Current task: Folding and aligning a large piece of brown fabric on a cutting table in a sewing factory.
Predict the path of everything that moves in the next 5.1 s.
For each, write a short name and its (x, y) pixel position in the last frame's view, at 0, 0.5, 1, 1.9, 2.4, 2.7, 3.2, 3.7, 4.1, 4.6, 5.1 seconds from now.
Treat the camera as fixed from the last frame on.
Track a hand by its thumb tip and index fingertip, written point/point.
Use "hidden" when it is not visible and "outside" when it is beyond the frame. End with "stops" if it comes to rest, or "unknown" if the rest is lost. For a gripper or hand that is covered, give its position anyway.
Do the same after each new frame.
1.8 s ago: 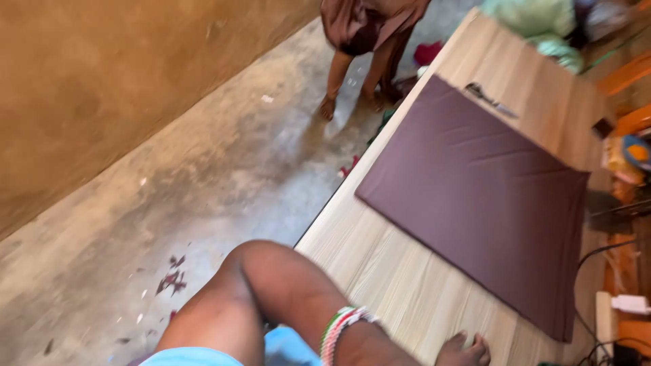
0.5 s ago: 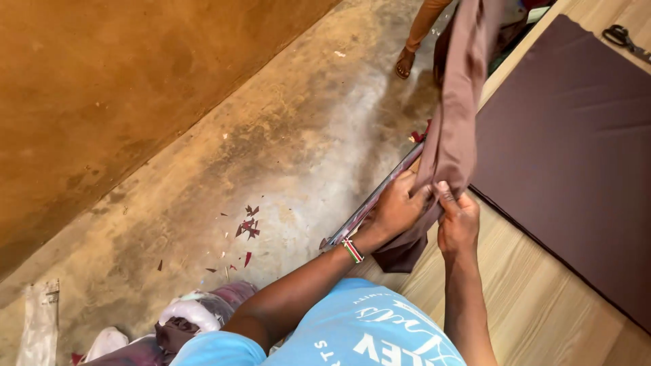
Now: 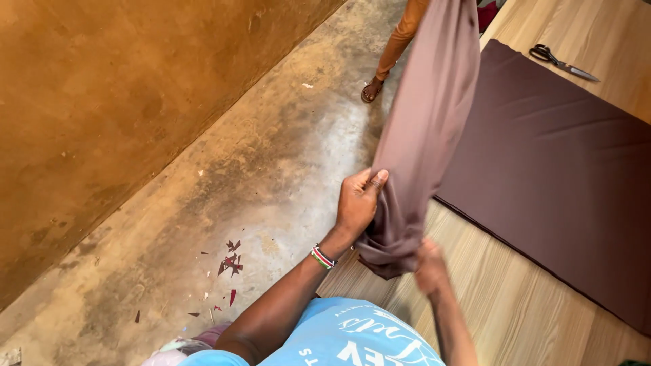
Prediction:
brown fabric piece: (427, 127) (410, 148) (406, 137) (419, 113) (436, 117) (413, 111) (420, 120) (410, 104) (398, 125) (392, 126) (400, 121)
left hand: (383, 174)/(388, 185) (328, 147)/(329, 157) (368, 163)/(357, 145) (385, 162)/(386, 160) (355, 174)/(353, 165) (419, 175)/(418, 174) (415, 203)/(417, 196) (397, 198)/(393, 201) (388, 202)/(392, 201) (381, 206)/(389, 203) (379, 205)/(388, 201)
right hand: (418, 236)/(412, 230) (458, 259)/(446, 263) (399, 266)/(397, 274) (398, 242)/(405, 254) (492, 202)/(499, 199) (402, 204)/(400, 207) (434, 220)/(429, 222) (402, 209)/(404, 213) (398, 219)/(398, 216) (391, 215)/(391, 211) (386, 212)/(387, 214)

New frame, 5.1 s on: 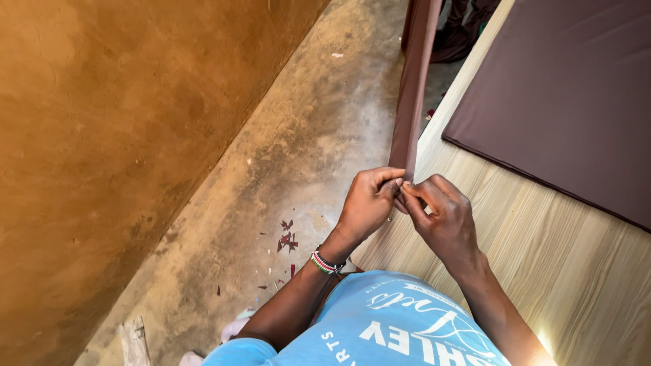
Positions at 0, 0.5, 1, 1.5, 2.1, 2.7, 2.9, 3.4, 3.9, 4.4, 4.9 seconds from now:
brown fabric piece: (414, 86) (449, 80) outside (366, 23) outside outside outside outside outside (648, 123) (615, 139)
left hand: (401, 181)/(411, 175) (394, 130)/(394, 146) unknown
right hand: (406, 189)/(407, 191) (430, 171)/(409, 167) (370, 155)/(355, 149) (461, 211)/(457, 208) outside outside outside outside outside outside outside

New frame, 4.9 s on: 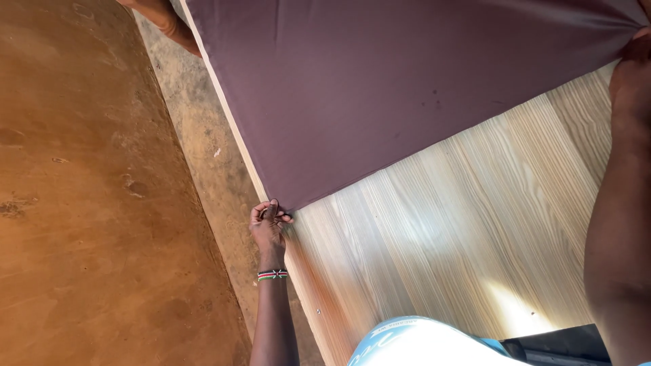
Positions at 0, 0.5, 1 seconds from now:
brown fabric piece: (381, 71) (390, 56) (366, 30)
right hand: (643, 34)/(631, 35) outside (649, 46)/outside

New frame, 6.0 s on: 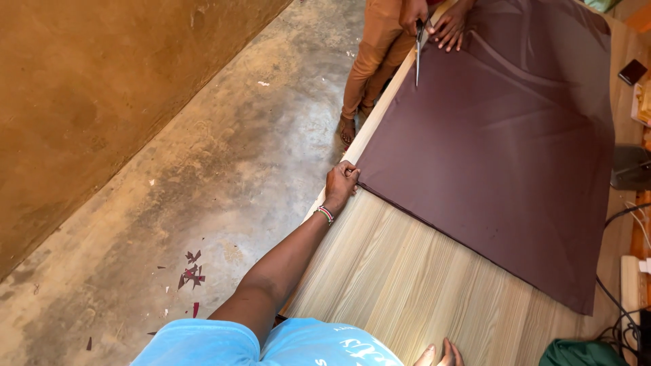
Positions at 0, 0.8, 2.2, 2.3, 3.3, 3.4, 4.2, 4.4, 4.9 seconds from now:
brown fabric piece: (498, 158) (494, 163) (498, 165) (498, 166) (490, 170) stops
right hand: (433, 344)/(447, 340) (435, 348)/(447, 342) (436, 340)/(443, 333) (427, 327)/(435, 324) (421, 323)/(432, 318) stops

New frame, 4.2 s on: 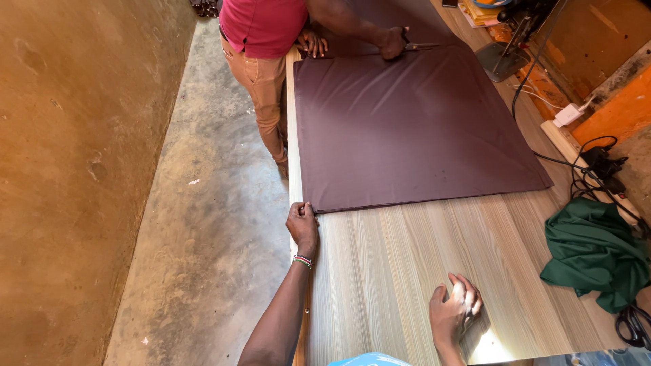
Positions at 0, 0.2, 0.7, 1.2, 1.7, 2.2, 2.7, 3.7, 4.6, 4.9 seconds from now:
left hand: (306, 203)/(310, 208) (306, 204)/(310, 208) (305, 208)/(308, 208) (305, 210)/(306, 208) (306, 210)/(307, 208) (308, 218)/(308, 214) (313, 231)/(314, 226) stops

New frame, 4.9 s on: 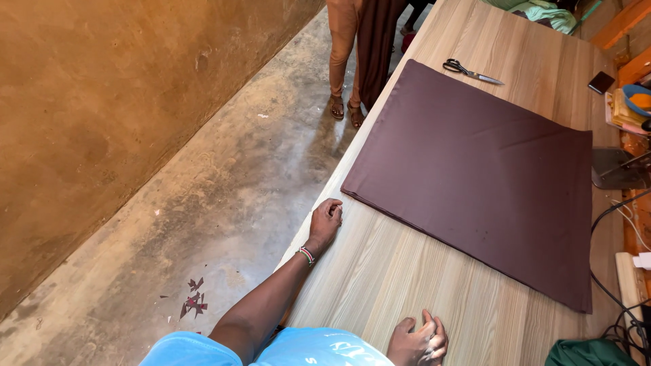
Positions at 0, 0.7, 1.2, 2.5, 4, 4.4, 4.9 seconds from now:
long brown fabric: (376, 51) (376, 51) (344, 158) (325, 206) (337, 223) (325, 205) (329, 208)
left hand: (337, 209)/(342, 206) (335, 208)/(339, 205) (303, 147)/(290, 127) (250, 228)/(261, 228) (173, 197)/(181, 197) (149, 179)/(157, 186) (192, 187)/(198, 188)
right hand: (416, 322)/(423, 314) (426, 314)/(435, 307) (410, 211)/(401, 204) (396, 267)/(395, 267) (457, 301)/(451, 306) (436, 306)/(433, 313) (389, 328)/(385, 322)

